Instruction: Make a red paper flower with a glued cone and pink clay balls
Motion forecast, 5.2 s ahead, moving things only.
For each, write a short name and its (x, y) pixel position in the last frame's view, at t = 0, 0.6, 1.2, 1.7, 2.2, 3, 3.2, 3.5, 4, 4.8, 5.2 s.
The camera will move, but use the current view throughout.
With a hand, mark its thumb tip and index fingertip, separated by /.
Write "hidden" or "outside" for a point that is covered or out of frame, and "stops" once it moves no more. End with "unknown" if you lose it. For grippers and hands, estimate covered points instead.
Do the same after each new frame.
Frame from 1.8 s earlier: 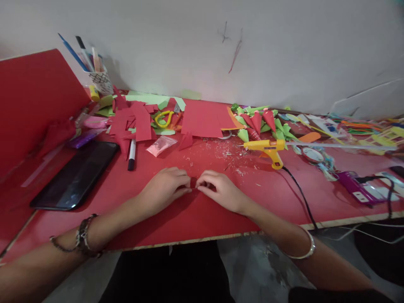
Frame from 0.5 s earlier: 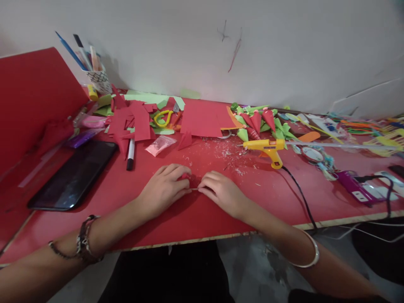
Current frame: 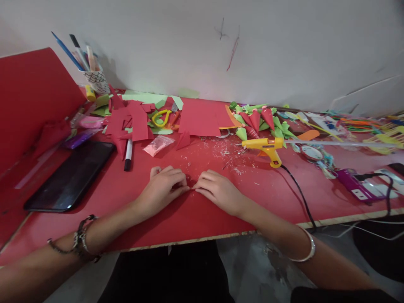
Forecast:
rolled red paper piece: (191, 182) (191, 181) (191, 182) (190, 181) (189, 181) (182, 180) (183, 180) (183, 179) (193, 184) (184, 187) (191, 186)
left hand: (189, 186)/(182, 190) (186, 192)/(187, 193) (186, 184)/(187, 187) (184, 188)/(186, 187) (186, 185)/(188, 182) (193, 189)/(198, 185) (193, 189)/(193, 199) (191, 185)/(190, 201) (187, 189)/(188, 192) (191, 193)/(181, 206) (174, 188)/(178, 194)
right hand: (195, 190)/(196, 193) (195, 184)/(197, 188) (196, 188)/(195, 189) (195, 185)/(194, 184) (198, 184)/(198, 186) (203, 190)/(198, 184) (203, 186)/(198, 182) (200, 183)/(197, 177) (195, 188)/(199, 187) (194, 191)/(197, 187) (194, 190)/(202, 201)

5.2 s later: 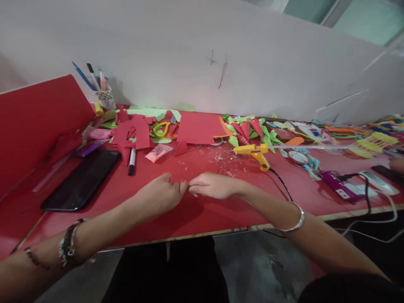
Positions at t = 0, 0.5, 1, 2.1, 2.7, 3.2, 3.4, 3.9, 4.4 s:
thin wooden stick: hidden hidden hidden (197, 149) (181, 139) (194, 156) (195, 160) (201, 153) (189, 191)
rolled red paper piece: (187, 186) (185, 185) (183, 183) hidden (151, 164) (163, 167) stops
red paper triangle: (181, 149) (181, 149) (181, 149) (181, 149) (179, 148) (183, 165) (186, 170) (182, 174) (184, 183)
left hand: (173, 188)/(177, 196) (187, 195)/(169, 207) (169, 184)/(173, 190) (160, 168)/(154, 163) (153, 170)/(150, 156) (176, 175)/(178, 150) (179, 167)/(180, 167) (176, 170)/(172, 177) (181, 178)/(178, 188)
right hand: (190, 190)/(197, 199) (191, 186)/(190, 187) (188, 185)/(191, 188) (202, 161)/(201, 161) (186, 148)/(184, 149) (190, 163)/(192, 163) (188, 167)/(193, 168) (202, 161)/(198, 161) (195, 194)/(196, 184)

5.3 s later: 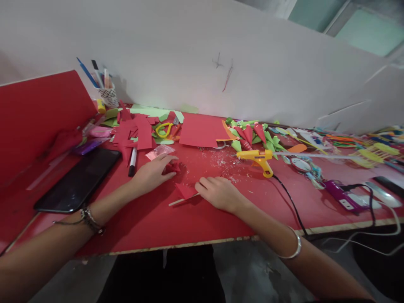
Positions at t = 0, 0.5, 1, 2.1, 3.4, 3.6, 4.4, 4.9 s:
thin wooden stick: (189, 198) (185, 189) (185, 194) (188, 198) (189, 191) (188, 189) (194, 183) (185, 194)
red paper triangle: (186, 191) (182, 183) (184, 186) (180, 189) (176, 176) (174, 171) (176, 179) (172, 181)
left hand: (174, 173)/(178, 160) (166, 163)/(174, 157) (177, 183)/(180, 181) (181, 184)/(180, 187) (182, 181)/(175, 183) (180, 176)/(176, 180) (185, 187)/(186, 198) (184, 188)/(180, 204)
right hand: (202, 189)/(201, 189) (197, 181)/(195, 182) (195, 185)/(191, 182) (193, 197)/(188, 193) (196, 186)/(198, 190) (194, 186)/(195, 188) (194, 185)/(189, 181) (193, 190)/(189, 187)

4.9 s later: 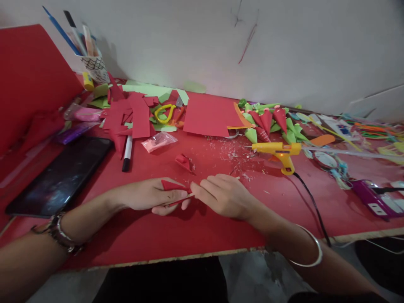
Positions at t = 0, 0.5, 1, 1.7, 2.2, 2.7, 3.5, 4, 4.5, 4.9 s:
thin wooden stick: (189, 196) (192, 202) (194, 203) hidden hidden hidden hidden hidden hidden hidden
red paper triangle: (174, 186) (178, 201) (183, 204) (184, 192) (185, 202) (200, 201) (193, 200) (189, 193) (195, 197) (188, 194)
left hand: (189, 193)/(183, 212) (192, 208)/(183, 219) (190, 207)/(183, 217) (192, 193)/(190, 216) (194, 207)/(184, 220) (190, 203)/(190, 204) (195, 199)/(183, 203) (192, 195)/(181, 203) (190, 193)/(181, 199) (190, 196)/(178, 210)
right hand: (199, 193)/(194, 188) (194, 203)/(201, 202) (196, 205)/(202, 212) (197, 200)/(200, 197) (196, 205)/(202, 203) (202, 203)/(212, 219) (199, 200)/(206, 210) (194, 197)/(201, 195) (198, 199)/(205, 215) (201, 191)/(200, 194)

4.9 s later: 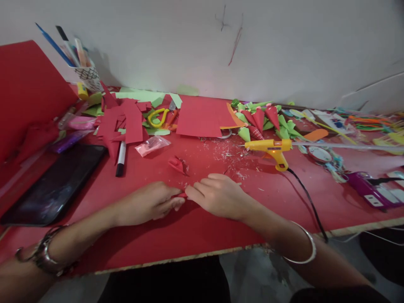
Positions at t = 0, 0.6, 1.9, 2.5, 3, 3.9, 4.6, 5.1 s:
red paper triangle: (181, 196) (186, 201) (163, 176) (177, 191) (183, 180) (183, 181) (192, 174) (197, 167)
left hand: (183, 198)/(172, 212) (179, 197)/(173, 202) (181, 184)/(183, 181) (192, 198)/(197, 185) (184, 188)/(189, 173) (178, 188)/(185, 182) (166, 166)/(168, 157) (164, 159)/(178, 158)
right hand: (194, 192)/(194, 195) (190, 204)/(201, 217) (198, 175)/(199, 174) (187, 195)/(182, 194) (192, 186)/(190, 187) (193, 184)/(192, 186) (198, 177)/(195, 178) (203, 169)/(203, 171)

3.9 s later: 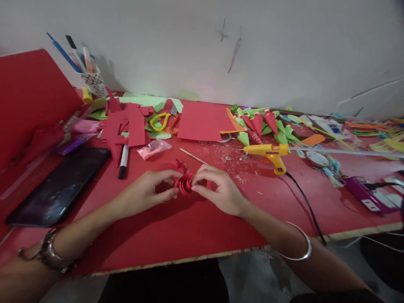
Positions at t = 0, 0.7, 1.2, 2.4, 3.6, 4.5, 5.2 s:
rolled red paper piece: (180, 167) (180, 167) (180, 170) (191, 186) (186, 166) (182, 165) (178, 165)
red paper triangle: (184, 183) (193, 177) (198, 170) (195, 166) stops
yellow hot glue gun: (270, 154) (270, 154) (270, 154) (270, 154) (270, 154) (267, 151) (232, 134)
left hand: (178, 191)/(186, 184) (168, 169)/(170, 160) (166, 162)/(179, 161) (184, 186)/(186, 188) (187, 169)/(188, 170) (177, 165)/(180, 168) (179, 167)/(183, 169)
right hand: (193, 187)/(192, 188) (198, 180)/(195, 181) (203, 172)/(203, 174) (198, 194)/(192, 188) (213, 168)/(210, 166) (267, 160)/(276, 164) (238, 147)/(238, 139)

